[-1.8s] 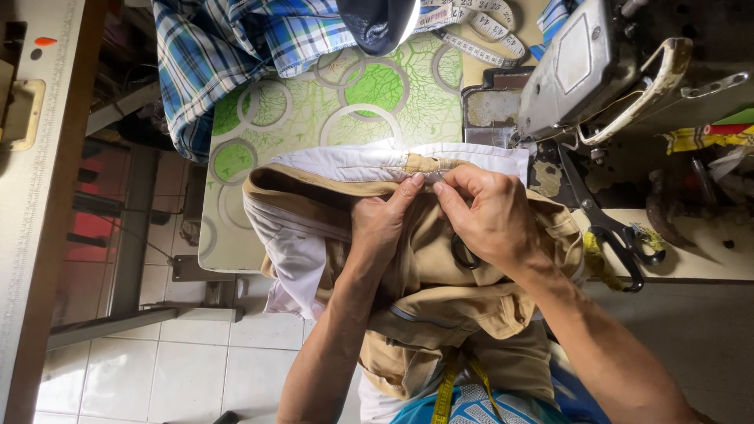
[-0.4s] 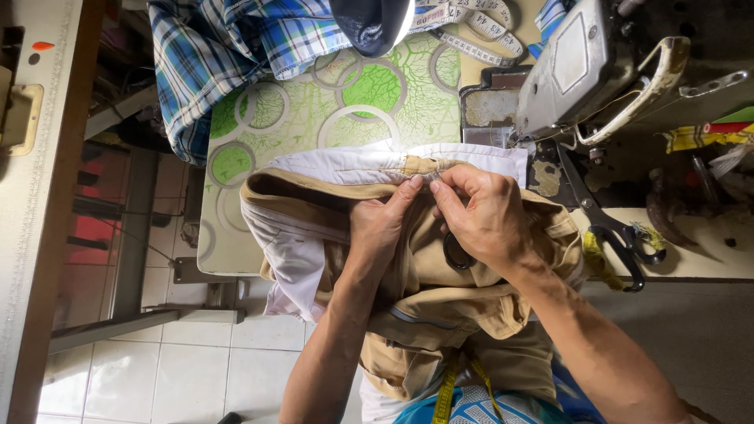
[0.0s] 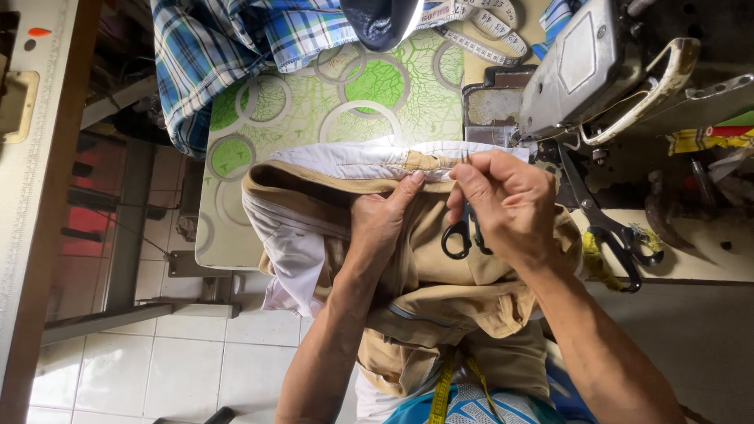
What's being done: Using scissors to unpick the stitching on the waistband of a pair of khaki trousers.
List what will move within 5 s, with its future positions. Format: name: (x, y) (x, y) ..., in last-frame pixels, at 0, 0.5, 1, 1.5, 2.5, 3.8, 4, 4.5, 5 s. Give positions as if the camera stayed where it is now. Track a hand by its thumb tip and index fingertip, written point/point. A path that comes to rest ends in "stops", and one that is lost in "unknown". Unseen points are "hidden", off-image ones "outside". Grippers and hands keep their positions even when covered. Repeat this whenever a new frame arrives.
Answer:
khaki trousers: (412, 259) (412, 261) (418, 267) (417, 277) (413, 267) stops
small black-handled scissors: (465, 214) (454, 235) (488, 251) (482, 270) (460, 234) (445, 229) stops
left hand: (432, 170)/(420, 174) (433, 172)/(420, 173) (427, 182)/(417, 182) (426, 165)/(427, 162) (413, 161)/(402, 172) stops
right hand: (452, 167)/(442, 190) (433, 185)/(430, 202) (476, 191)/(460, 215) (458, 226)/(451, 239) (431, 183)/(429, 190) (422, 179)/(418, 184) (420, 181)/(416, 185) (422, 182)/(420, 188) (423, 182)/(422, 190)

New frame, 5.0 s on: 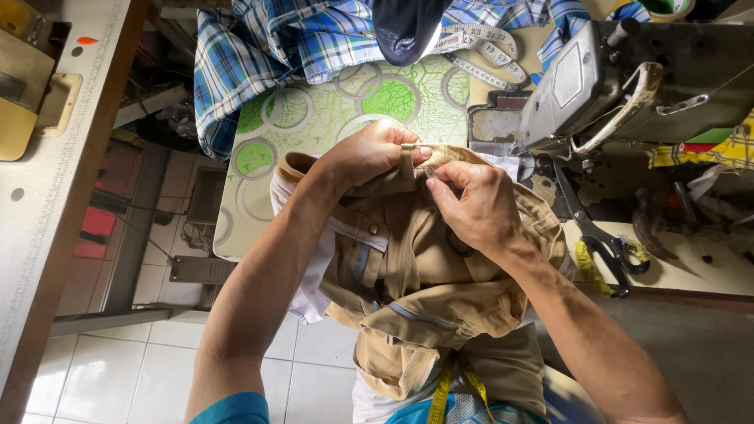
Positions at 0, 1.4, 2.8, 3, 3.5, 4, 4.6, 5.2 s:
small black-handled scissors: (452, 224) hidden hidden hidden (630, 195) stops
large shears with yellow-wrapped handle: (588, 227) (588, 227) (598, 231) (664, 246) (493, 236) (615, 255) (613, 241) (626, 260)
left hand: (426, 161)/(415, 171) (424, 154)/(428, 156) (432, 170)/(434, 176) (435, 164)/(429, 174) (435, 165)/(433, 168) (415, 148)/(410, 156) (411, 166)/(414, 174) (307, 146)/(302, 144)
right hand: (435, 180)/(433, 188) (424, 188)/(426, 188) (588, 212)/(593, 206) (629, 218)/(622, 205) (467, 203)/(462, 209) (571, 227)/(566, 224) (571, 190)/(573, 181) (492, 191)/(504, 199)

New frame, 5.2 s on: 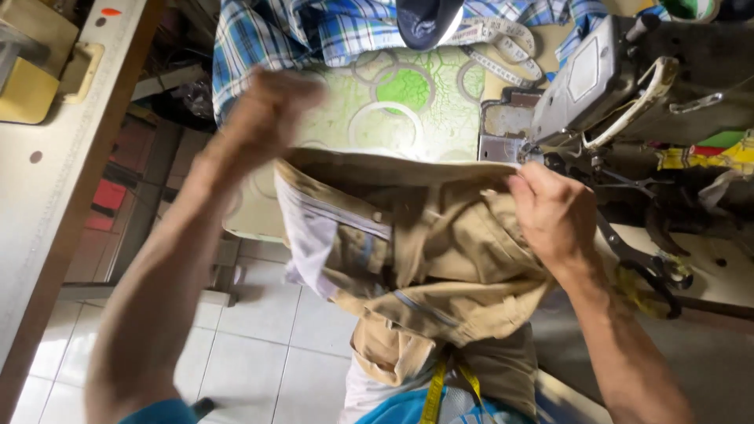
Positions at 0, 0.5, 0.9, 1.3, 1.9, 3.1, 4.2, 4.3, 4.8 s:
khaki trousers: (418, 253) (426, 252) (432, 267) (430, 261) (423, 262) (428, 265) (419, 260) stops
left hand: (322, 123)/(317, 121) (419, 147)/(437, 222) (453, 182)/(431, 170) (457, 213)/(447, 192) (454, 208)/(444, 187) (445, 187)/(433, 188) (432, 167)/(425, 177) stops
right hand: (499, 182)/(511, 191) (519, 189)/(502, 180) (506, 217)/(491, 216) (488, 209)/(487, 202) (457, 199)/(455, 205) (472, 173)/(475, 170) (463, 177)/(462, 181) (453, 177)/(454, 179) (467, 179)/(471, 183)

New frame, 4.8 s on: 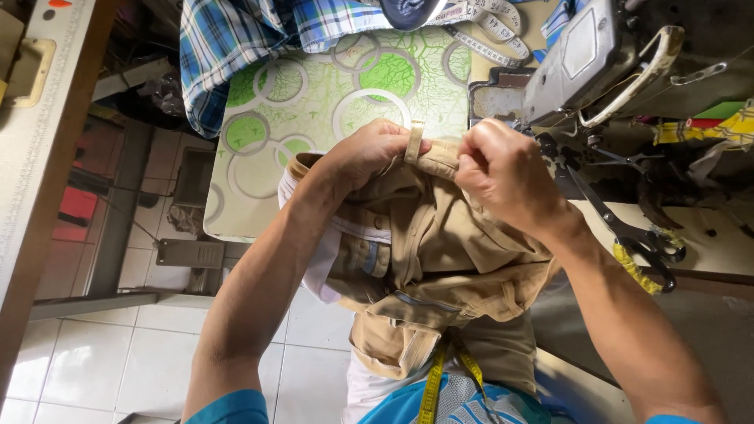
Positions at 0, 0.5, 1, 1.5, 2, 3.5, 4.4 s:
left hand: (428, 148)/(417, 160) (427, 147)/(417, 160) (434, 150)/(427, 158) (399, 181)/(401, 163) (409, 157)/(406, 167) (429, 162)/(420, 176) (433, 160)/(405, 178)
right hand: (464, 160)/(468, 164) (452, 160)/(453, 164) (448, 164)/(452, 164) (445, 153)/(448, 153) (434, 213)/(434, 208) (437, 175)/(441, 178) (560, 191)/(568, 192)

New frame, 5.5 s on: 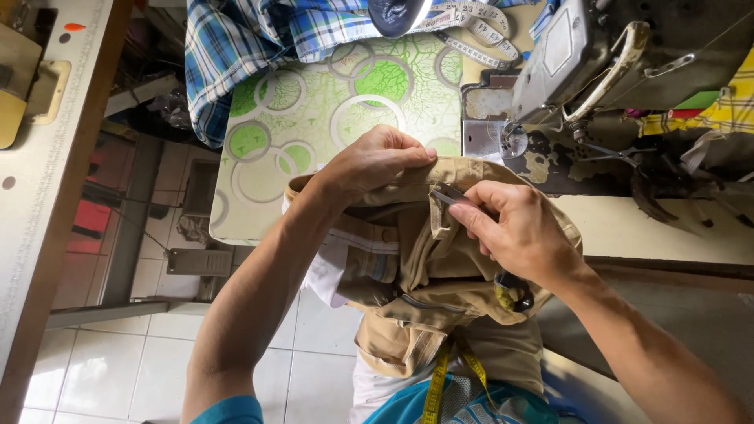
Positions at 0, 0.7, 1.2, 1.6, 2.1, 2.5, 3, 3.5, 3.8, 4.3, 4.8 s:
small black-handled scissors: (617, 155) (617, 155) (617, 155) (617, 155) (617, 155) (617, 155) (617, 155) (564, 172) (529, 182) (465, 201) (462, 203)
large shears with yellow-wrapped handle: (489, 241) (550, 215) (530, 247) (533, 233) (607, 208) stops
left hand: (430, 163)/(424, 182) (410, 189)/(424, 159) (424, 172)/(413, 162) (442, 181)/(420, 168) (428, 182)/(422, 181) (433, 187)/(417, 167) (445, 179)/(413, 172) (440, 173)/(435, 182) (435, 165)/(431, 171) (437, 176)/(426, 174) (436, 178)/(422, 166)
right hand: (456, 208)/(466, 227) (485, 200)/(490, 168) (470, 224)/(455, 211) (470, 235)/(462, 207) (540, 190)/(541, 164) (424, 162)/(426, 161) (539, 180)/(552, 189) (616, 154)/(603, 147) (525, 202)/(520, 192) (453, 188)/(444, 189) (448, 191)/(439, 193)

